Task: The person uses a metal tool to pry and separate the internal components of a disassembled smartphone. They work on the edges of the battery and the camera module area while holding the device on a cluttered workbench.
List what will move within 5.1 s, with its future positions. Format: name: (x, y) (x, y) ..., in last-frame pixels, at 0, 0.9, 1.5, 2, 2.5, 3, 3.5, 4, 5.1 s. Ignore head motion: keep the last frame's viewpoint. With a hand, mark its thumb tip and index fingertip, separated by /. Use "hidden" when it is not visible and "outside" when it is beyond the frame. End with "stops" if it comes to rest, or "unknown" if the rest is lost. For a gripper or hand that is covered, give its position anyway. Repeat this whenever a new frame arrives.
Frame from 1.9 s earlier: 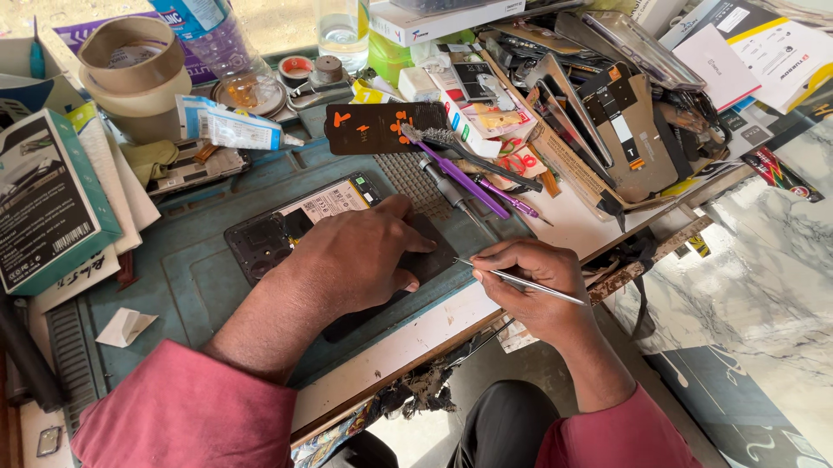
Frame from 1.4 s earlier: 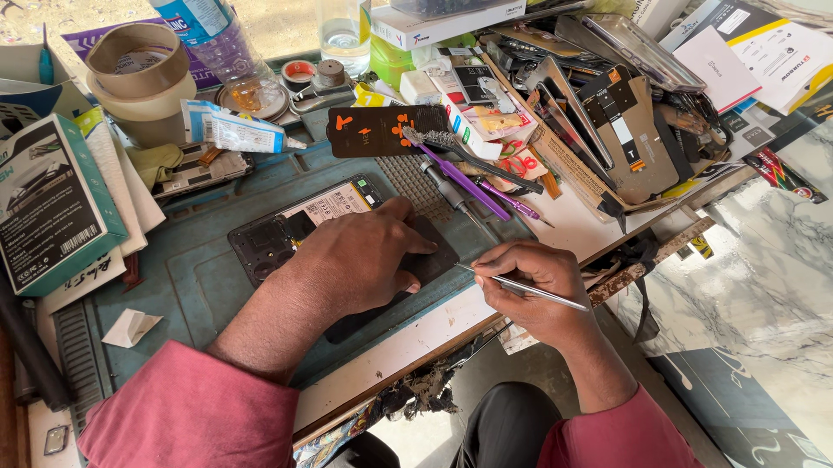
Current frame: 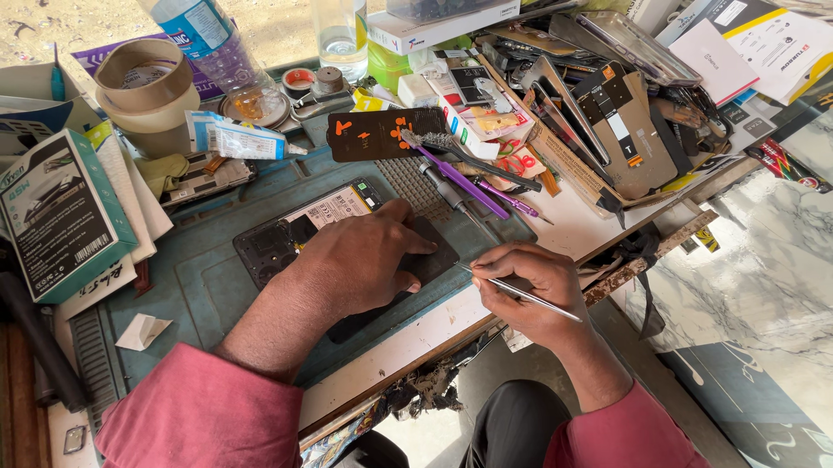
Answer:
thin silver metal tool: (523, 292) (523, 290) (520, 292) (526, 287) (520, 291) (520, 292) (524, 288) (542, 274) (519, 285)
left hand: (415, 298)/(434, 250) (415, 297)/(433, 250) (412, 296)/(434, 251) (414, 297)/(434, 250) (416, 296)/(436, 250) (414, 297)/(435, 250) (416, 296)/(435, 255) (428, 293)/(434, 252) (387, 280)/(373, 230)
right hand: (477, 280)/(481, 273) (478, 278)/(482, 271) (477, 279)/(481, 272) (481, 279)/(486, 271) (482, 280)/(482, 272) (482, 281)/(482, 273) (483, 278)/(485, 266) (512, 265)/(494, 248) (478, 271)/(470, 258)

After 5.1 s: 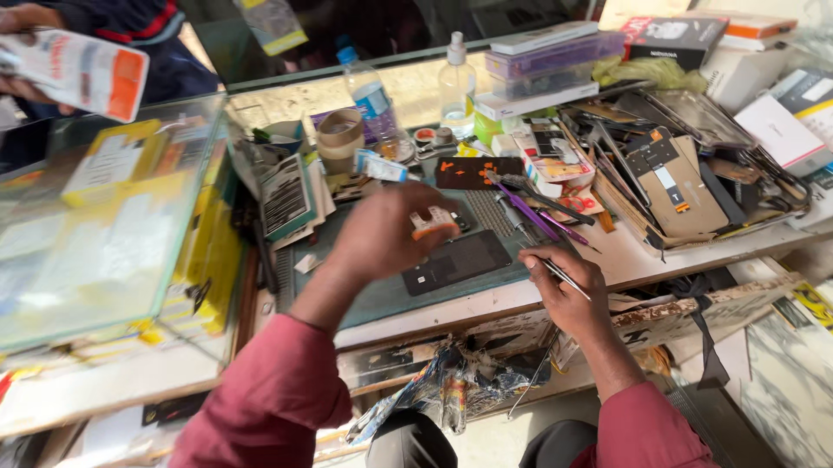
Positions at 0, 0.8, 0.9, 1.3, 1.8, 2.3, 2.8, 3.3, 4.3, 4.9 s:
white and orange packet: (81, 74) (81, 74) (81, 74) (81, 74) (81, 74) (81, 74) (81, 74) (81, 74) outside outside
left hand: (457, 234)/(454, 206) (472, 296)/(455, 261) (472, 297)/(454, 261) (473, 285)/(454, 246) (472, 284)/(452, 243) (453, 272)/(445, 234) (37, 297)/(97, 179) outside outside outside

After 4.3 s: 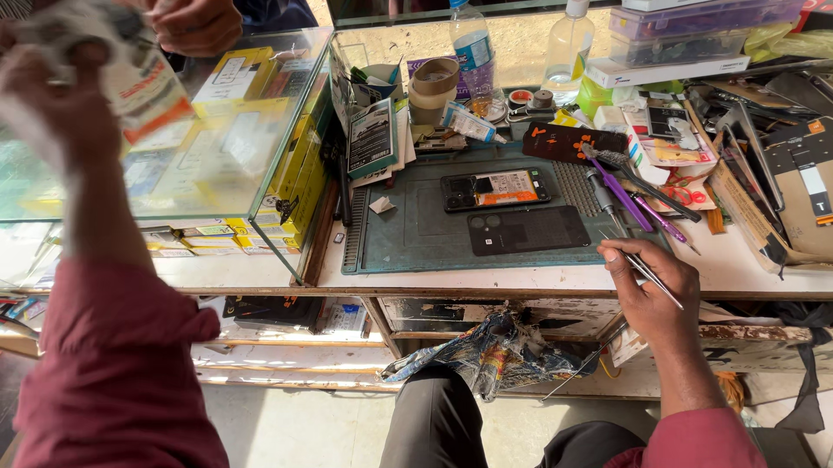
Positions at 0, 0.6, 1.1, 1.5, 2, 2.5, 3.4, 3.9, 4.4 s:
thin silver metal tool: (651, 276) (644, 263) (644, 265) (643, 267) (661, 271) (652, 259) (626, 245) (622, 250) (672, 263)
white and orange packet: (124, 72) (38, 275) (128, 156) (128, 156) (128, 156) hidden hidden hidden hidden
left hand: (89, 63)/(67, 64) (9, 304)/(19, 285) (41, 232)/(56, 220) (15, 237)/outside (429, 172)/(438, 164) (554, 215)/(568, 193) (545, 239)/(564, 216) (541, 239)/(564, 215) (552, 252)/(572, 220)
right hand: (608, 250)/(610, 242) (602, 239)/(605, 234) (603, 242)/(605, 233) (603, 244)/(605, 234) (616, 242)/(618, 232) (619, 231)/(615, 222) (585, 242)/(596, 230) (592, 240)/(597, 232) (634, 246)/(631, 227)

